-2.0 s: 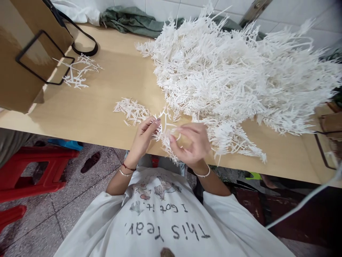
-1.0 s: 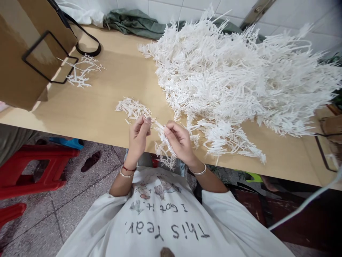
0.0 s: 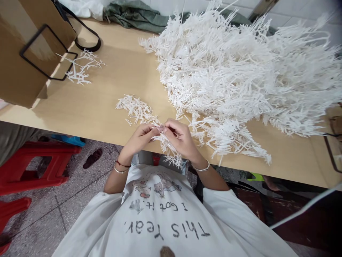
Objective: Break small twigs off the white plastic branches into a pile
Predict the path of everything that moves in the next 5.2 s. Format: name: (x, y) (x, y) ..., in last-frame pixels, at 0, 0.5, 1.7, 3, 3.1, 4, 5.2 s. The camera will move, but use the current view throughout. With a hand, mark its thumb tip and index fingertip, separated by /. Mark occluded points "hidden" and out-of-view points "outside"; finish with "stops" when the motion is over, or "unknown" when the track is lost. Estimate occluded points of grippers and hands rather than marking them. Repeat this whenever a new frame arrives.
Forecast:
white plastic branch: (167, 141) (171, 138) (164, 141) (164, 141) (164, 140) (166, 141) (181, 138)
left hand: (162, 128)/(158, 137) (153, 119)/(151, 135) (157, 127)/(149, 141) (142, 110)/(142, 112) (141, 108)/(142, 109) (164, 138)/(160, 139) (141, 113)/(130, 115)
right hand: (162, 128)/(165, 135) (175, 124)/(174, 132) (155, 137)/(158, 129) (155, 134)/(167, 135) (154, 134)/(167, 134) (160, 136)/(163, 136) (184, 123)/(188, 129)

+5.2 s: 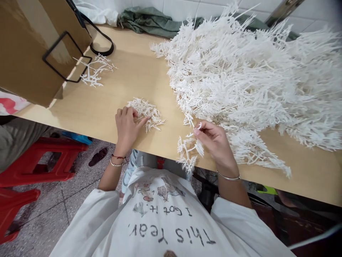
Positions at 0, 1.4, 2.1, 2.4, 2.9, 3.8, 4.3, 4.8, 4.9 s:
white plastic branch: (190, 144) (190, 145) (185, 145) (181, 142) stops
small pile of white twigs: (145, 113) (120, 104) (124, 105) stops
left hand: (149, 117)/(138, 117) (151, 116)/(152, 100) (186, 142)/(181, 138) (178, 132)/(177, 140) (181, 126)/(179, 137) (175, 124)/(170, 138) (132, 110)/(135, 116) (138, 105)/(126, 107) (139, 102)/(124, 103)
right hand: (193, 129)/(197, 135) (193, 127)/(195, 132) (184, 126)/(189, 134) (181, 132)/(183, 134) (182, 129)/(184, 140) (183, 128)/(189, 140) (186, 130)/(192, 143) (184, 131)/(188, 143) (184, 131)/(189, 143)

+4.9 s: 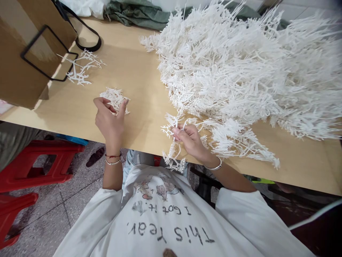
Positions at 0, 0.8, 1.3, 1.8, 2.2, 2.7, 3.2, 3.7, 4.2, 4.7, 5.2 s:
white plastic branch: (173, 139) (173, 142) (175, 145) (175, 145) (176, 144) (174, 146) (171, 146) (180, 143) (173, 133) (169, 136) (167, 138)
left hand: (127, 101)/(113, 102) (169, 123)/(163, 136) (168, 122)/(162, 137) (154, 114)/(152, 132) (127, 103)/(119, 111) (152, 116)/(149, 125) (165, 130)/(163, 143) (129, 106)/(128, 116) (115, 98)/(126, 102) (166, 136)/(164, 139) (162, 133)/(172, 133)
right hand: (174, 128)/(179, 141) (166, 131)/(175, 141) (171, 131)/(178, 142) (177, 131)/(182, 142) (177, 127)/(181, 139) (171, 130)/(176, 142) (171, 136)/(176, 149) (196, 119)/(192, 131) (185, 107)/(184, 117) (183, 133)/(183, 135) (163, 139)/(161, 144)

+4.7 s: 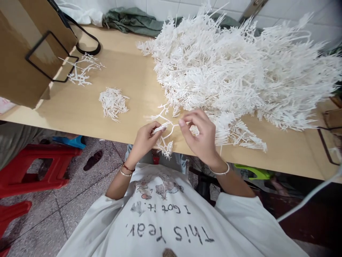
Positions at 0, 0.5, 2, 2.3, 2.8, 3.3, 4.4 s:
white plastic branch: (167, 127) (165, 129) (156, 123) (156, 123) (156, 125) (155, 125) (153, 123)
left hand: (164, 129)/(163, 132) (161, 124)/(169, 125) (148, 117)/(154, 118) (150, 119)/(155, 116) (147, 120)/(154, 120) (149, 117)/(155, 117) (121, 105)/(114, 102)
right hand: (179, 122)/(179, 124) (161, 130)/(159, 136) (154, 125)/(157, 135) (151, 124)/(150, 126) (150, 127)/(147, 129) (157, 119)/(154, 124) (150, 118)/(149, 123)

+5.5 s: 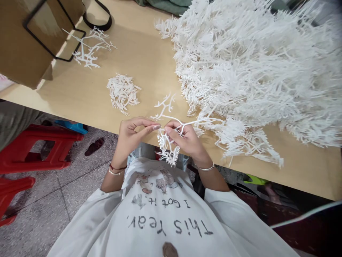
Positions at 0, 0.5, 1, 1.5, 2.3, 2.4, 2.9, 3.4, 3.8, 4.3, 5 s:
white plastic branch: (170, 128) (181, 125) (173, 121) (175, 127) (172, 127) (173, 126) (182, 129) (171, 123) (165, 122) (177, 121) (172, 139)
left hand: (159, 127)/(159, 126) (107, 97)/(108, 97) (133, 106)/(134, 99) (168, 130)/(168, 128) (159, 124)/(158, 122) (158, 123)/(157, 121) (113, 102)/(118, 102) (116, 94)/(117, 90) (125, 101)/(121, 96) (167, 123)/(168, 122) (171, 123)/(171, 121)
right hand: (165, 128)/(163, 134) (182, 121)/(180, 131) (178, 113)/(167, 122) (175, 118)/(164, 129) (161, 130)/(168, 138) (162, 129)/(167, 136) (173, 128)/(176, 136) (173, 122)/(165, 128) (175, 112)/(158, 121) (188, 109)/(165, 109) (181, 124)/(182, 124)

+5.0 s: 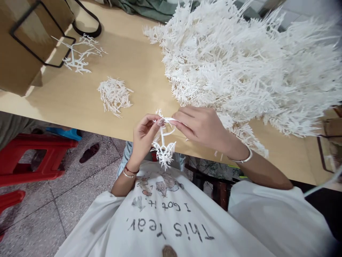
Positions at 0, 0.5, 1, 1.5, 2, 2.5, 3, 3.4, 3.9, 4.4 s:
white plastic branch: (164, 137) (161, 140) (159, 139) (155, 145) (150, 143) (146, 149) (152, 146) (142, 146) (136, 146) (136, 145)
left hand: (162, 122)/(162, 120) (160, 127)/(167, 129) (162, 131)/(164, 135) (160, 123)/(156, 134) (155, 120)/(154, 131) (157, 129)/(160, 135) (161, 133)/(165, 139) (157, 131)/(153, 136) (153, 133)/(151, 136) (148, 133)/(144, 141)
right hand: (172, 123)/(173, 122) (168, 120)/(169, 130) (167, 129)/(167, 132) (163, 129)/(169, 132) (156, 122)/(162, 129) (155, 126)/(164, 132) (159, 132)/(167, 138) (157, 129)/(169, 136) (156, 128)/(167, 138) (162, 126)/(177, 138)

